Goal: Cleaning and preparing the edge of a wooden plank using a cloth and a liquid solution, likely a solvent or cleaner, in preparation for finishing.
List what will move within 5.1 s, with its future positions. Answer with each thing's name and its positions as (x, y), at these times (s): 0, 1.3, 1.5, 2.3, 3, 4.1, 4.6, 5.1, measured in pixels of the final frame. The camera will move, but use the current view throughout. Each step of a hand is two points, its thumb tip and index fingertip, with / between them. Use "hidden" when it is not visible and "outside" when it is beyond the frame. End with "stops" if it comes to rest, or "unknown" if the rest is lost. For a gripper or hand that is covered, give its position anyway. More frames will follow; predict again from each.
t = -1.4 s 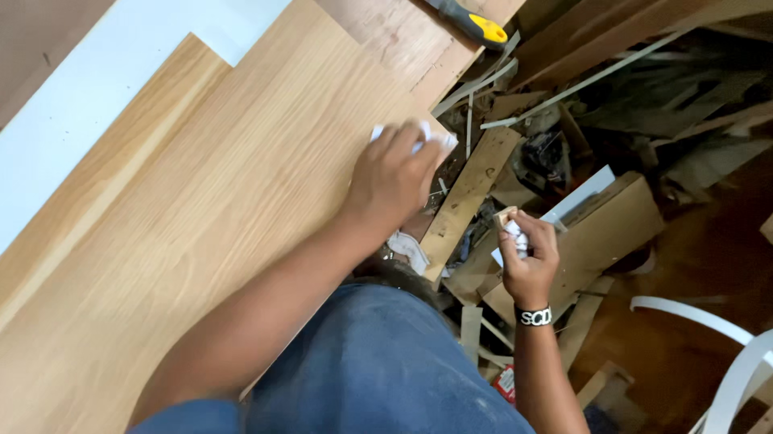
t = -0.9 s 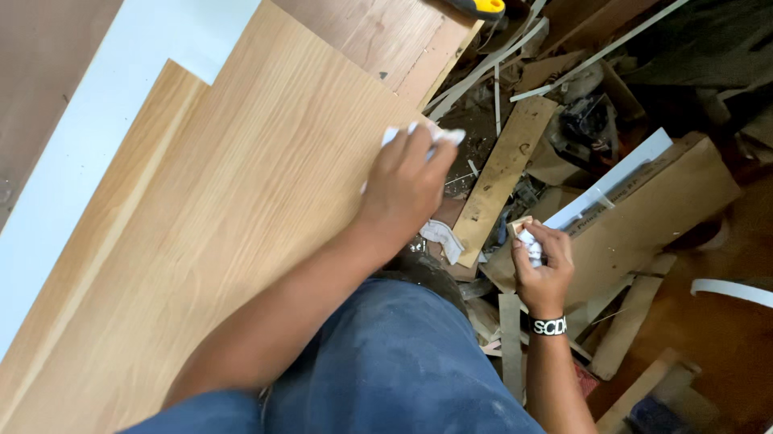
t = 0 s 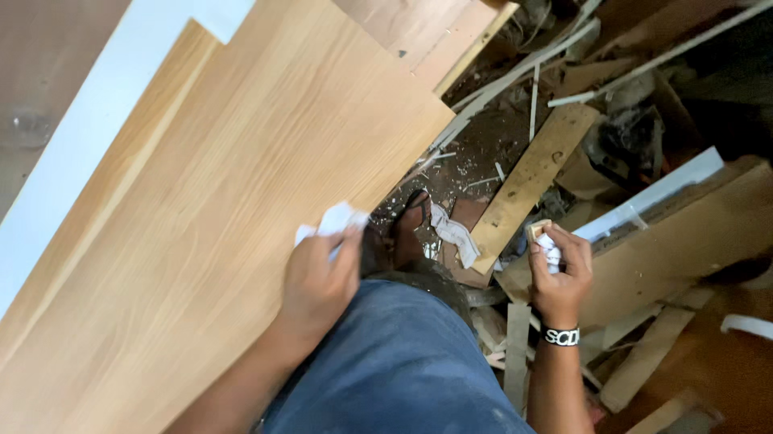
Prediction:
white cloth: (333, 224) (236, 349) (333, 231) (468, 166) (545, 146) (429, 166) (441, 183) (426, 189)
crumpled white rag with small wood block: (546, 247) (571, 77) (569, 115) outside stops
left hand: (352, 239)/(357, 230) (257, 356)/(265, 349) (355, 226)/(362, 233) (463, 182)/(472, 157) (416, 179)/(423, 139) (375, 242)/(366, 210) (419, 243)/(428, 224) (348, 338)/(361, 321)
right hand: (531, 243)/(545, 228) (530, 98)/(541, 83) (540, 119)/(554, 105) (464, 35)/outside (565, 90)/(547, 83) (407, 170)/(401, 166) (411, 171)/(404, 165) (438, 158)/(434, 171)

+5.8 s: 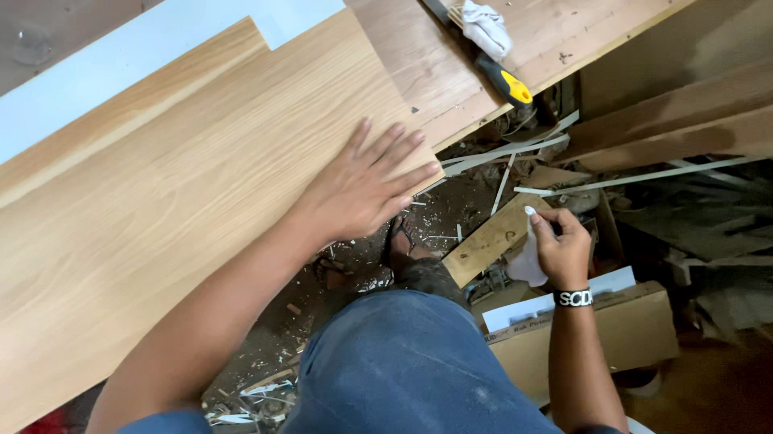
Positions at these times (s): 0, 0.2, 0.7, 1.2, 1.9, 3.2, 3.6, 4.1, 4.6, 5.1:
white cloth: (529, 256) (539, 245) (502, 197) (350, 179) (245, 278) (290, 257) (74, 398) outside outside outside
left hand: (413, 200)/(438, 166) (455, 179)/(444, 173) (358, 237)/(331, 191) (45, 392)/outside (289, 361)/(297, 345) (276, 300)/(255, 253) (104, 393)/(68, 354) outside outside outside
right hand: (535, 217)/(535, 218) (540, 210)/(541, 208) (515, 152)/(520, 143) (373, 169)/(360, 141) (178, 340)/(135, 323) (326, 258)/(305, 221) (142, 373)/(77, 353) outside outside outside

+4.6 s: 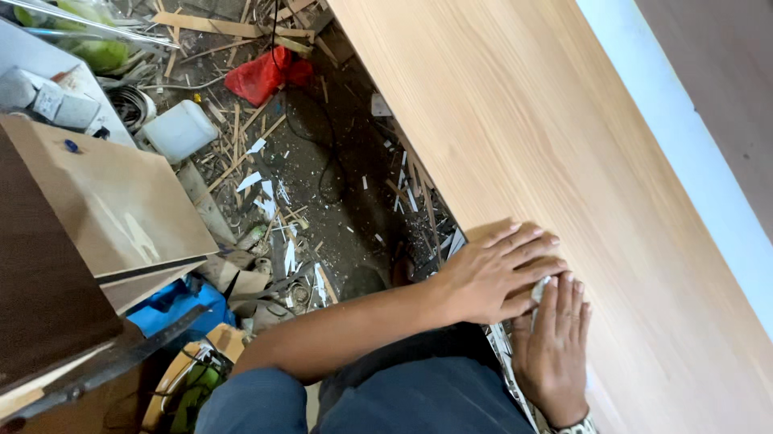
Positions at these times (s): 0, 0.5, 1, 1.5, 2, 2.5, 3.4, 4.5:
white cloth: (540, 293) (428, 113) (361, 3) outside (580, 389) outside outside outside
long light wooden plank: (610, 277) (610, 277) (610, 277) (610, 277) (610, 277) (610, 277) outside outside
left hand: (540, 302)/(566, 260) (416, 64)/(426, 18) (314, 49)/(309, 30) (474, 332)/(450, 319) outside/(739, 426) outside outside outside
right hand: (520, 320)/(553, 284) (398, 119)/(431, 83) (342, 0)/outside outside (648, 401)/(677, 379) outside outside outside

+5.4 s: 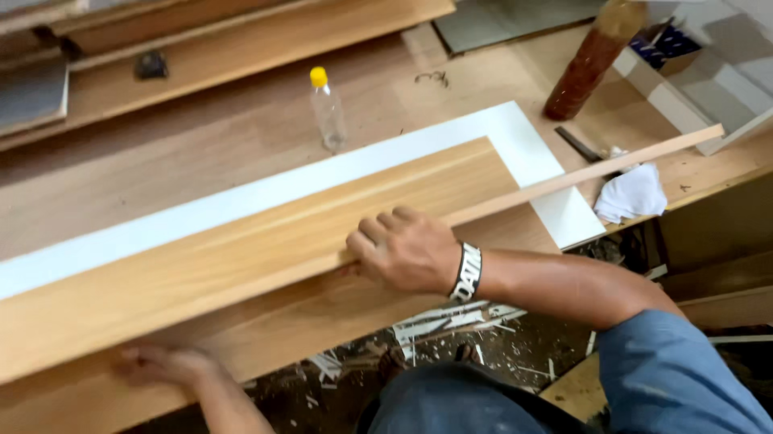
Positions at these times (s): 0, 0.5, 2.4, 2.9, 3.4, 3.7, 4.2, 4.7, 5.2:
long light wooden plank: (302, 307) (509, 341) (405, 290) (356, 364) (260, 402) (253, 365) (251, 339) (300, 312) (329, 300)
right hand: (340, 260)/(367, 244) (460, 353)/(517, 330) (549, 341)/(543, 317) (568, 242)/(582, 223) (547, 325)/(540, 337) (497, 335)/(470, 332) (464, 324)/(454, 331) (448, 315)/(436, 317) (436, 363)/(428, 365)

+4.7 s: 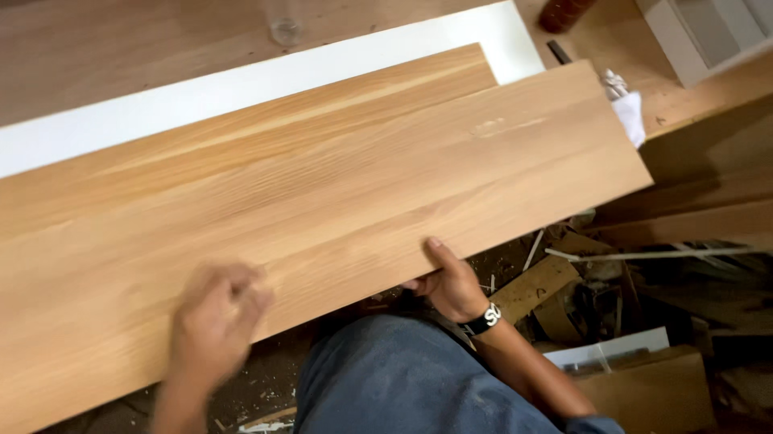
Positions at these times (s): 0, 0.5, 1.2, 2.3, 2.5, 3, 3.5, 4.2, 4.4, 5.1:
white cloth: (629, 118) (629, 118) (629, 118) (610, 122) (653, 103) (653, 187) (654, 287) (597, 246) (548, 215) (516, 263)
long light wooden plank: (266, 247) (290, 238) (288, 242) (344, 209) (264, 245) stops
clear plastic bottle with yellow cap: (283, 17) (283, 17) (283, 17) (283, 17) (283, 17) (283, 17) outside (384, 99) (430, 206) (407, 240)
left hand: (267, 296)/(263, 285) (309, 303)/(322, 301) (307, 301)/(316, 295) (301, 301)/(319, 294) (389, 304)/(394, 298) (407, 180)/(387, 174) outside (404, 126)/(409, 66) (463, 239)/(476, 172) (450, 216)/(478, 194)
right hand: (429, 244)/(414, 245) (423, 297)/(411, 296) (413, 207)/(391, 166) (631, 101)/(633, 112) (670, 91)/(668, 76) unknown

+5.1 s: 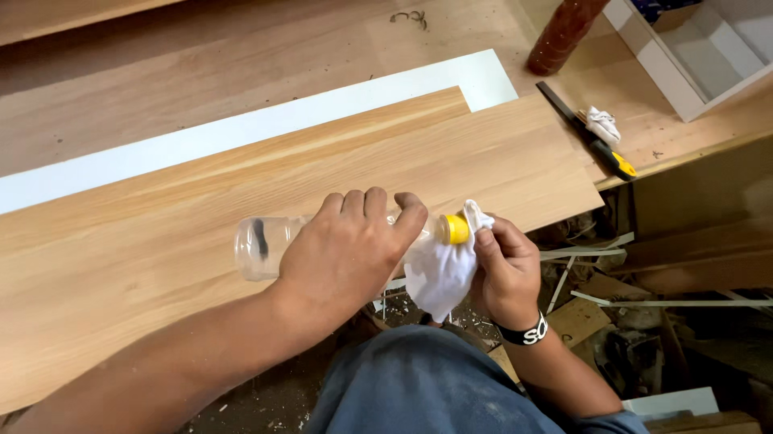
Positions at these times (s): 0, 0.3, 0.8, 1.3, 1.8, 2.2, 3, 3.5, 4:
white cloth: (443, 268) (478, 275) (502, 263) (487, 246) (528, 267) (586, 219) (573, 244) (562, 239) (548, 243)
clear plastic bottle with yellow cap: (344, 241) (372, 231) (393, 211) (384, 198) (424, 163) (404, 108) (395, 118) stops
left hand: (375, 219)/(397, 201) (406, 211)/(427, 197) (422, 192)/(447, 184) (413, 182)/(435, 174) (446, 188)/(435, 133) (426, 131)/(393, 87) (421, 150)/(392, 123) (423, 153)/(389, 120) (423, 150)/(395, 121)
right hand: (480, 233)/(472, 220) (496, 237)/(484, 229) (508, 231)/(494, 216) (498, 223)/(488, 211) (577, 251)/(578, 240) (529, 227)/(528, 226) (596, 201)/(598, 203) (594, 208)/(597, 219) (565, 227)/(569, 240)

